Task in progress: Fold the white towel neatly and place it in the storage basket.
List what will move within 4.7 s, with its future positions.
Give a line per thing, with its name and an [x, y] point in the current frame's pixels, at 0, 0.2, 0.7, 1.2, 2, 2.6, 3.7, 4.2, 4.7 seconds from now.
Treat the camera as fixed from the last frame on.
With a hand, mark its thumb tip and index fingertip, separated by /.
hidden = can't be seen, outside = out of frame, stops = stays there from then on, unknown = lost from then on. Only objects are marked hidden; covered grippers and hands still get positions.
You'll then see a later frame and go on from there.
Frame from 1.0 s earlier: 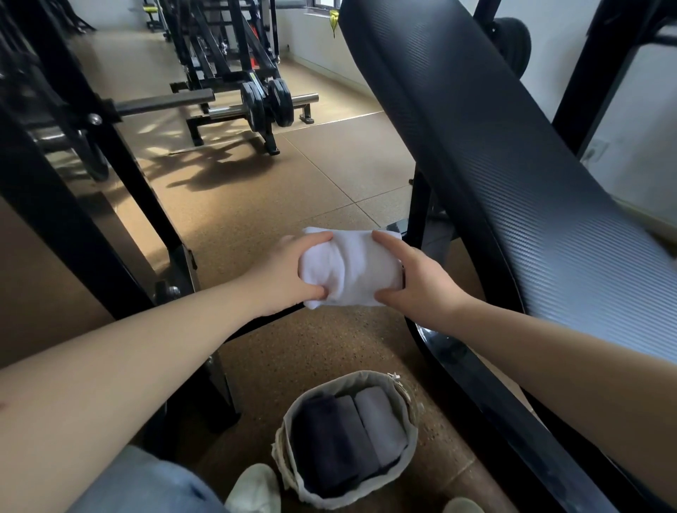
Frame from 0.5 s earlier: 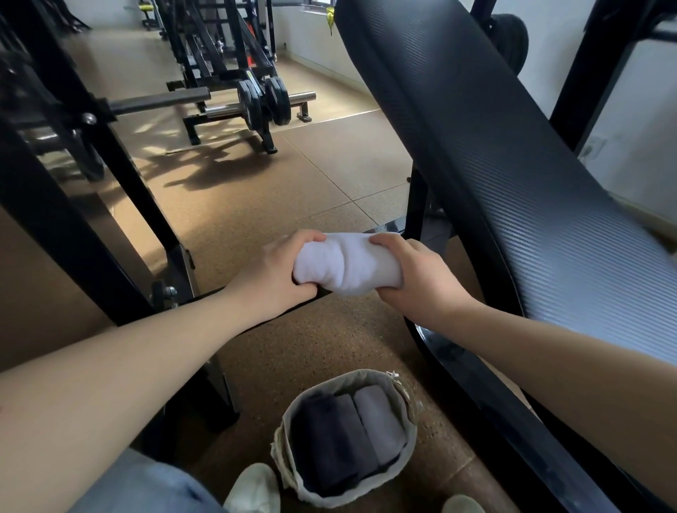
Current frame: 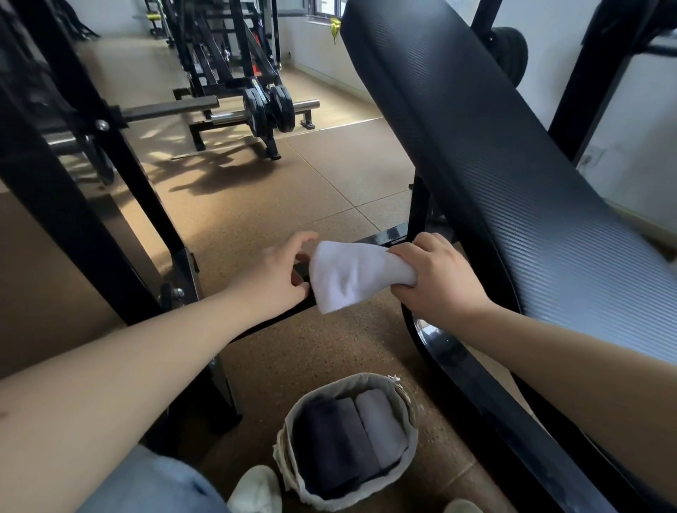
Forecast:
white towel: [358, 274] [363, 259] [352, 257] [340, 281] [356, 307] [346, 391] [360, 423] [359, 418] [361, 410]
left hand: [311, 283]/[317, 234] [303, 259]/[308, 239] [348, 243]/[316, 237] [345, 254]/[333, 252] [355, 278]/[340, 264] [337, 361]/[327, 351] [332, 453]/[332, 422] [334, 457]/[330, 426] [333, 460]/[326, 429]
right hand: [399, 283]/[393, 258] [405, 278]/[409, 262] [368, 286]/[352, 255] [352, 283]/[355, 277] [362, 323]/[372, 289] [352, 397]/[353, 367] [367, 428]/[366, 401] [353, 447]/[344, 410] [349, 441]/[341, 401]

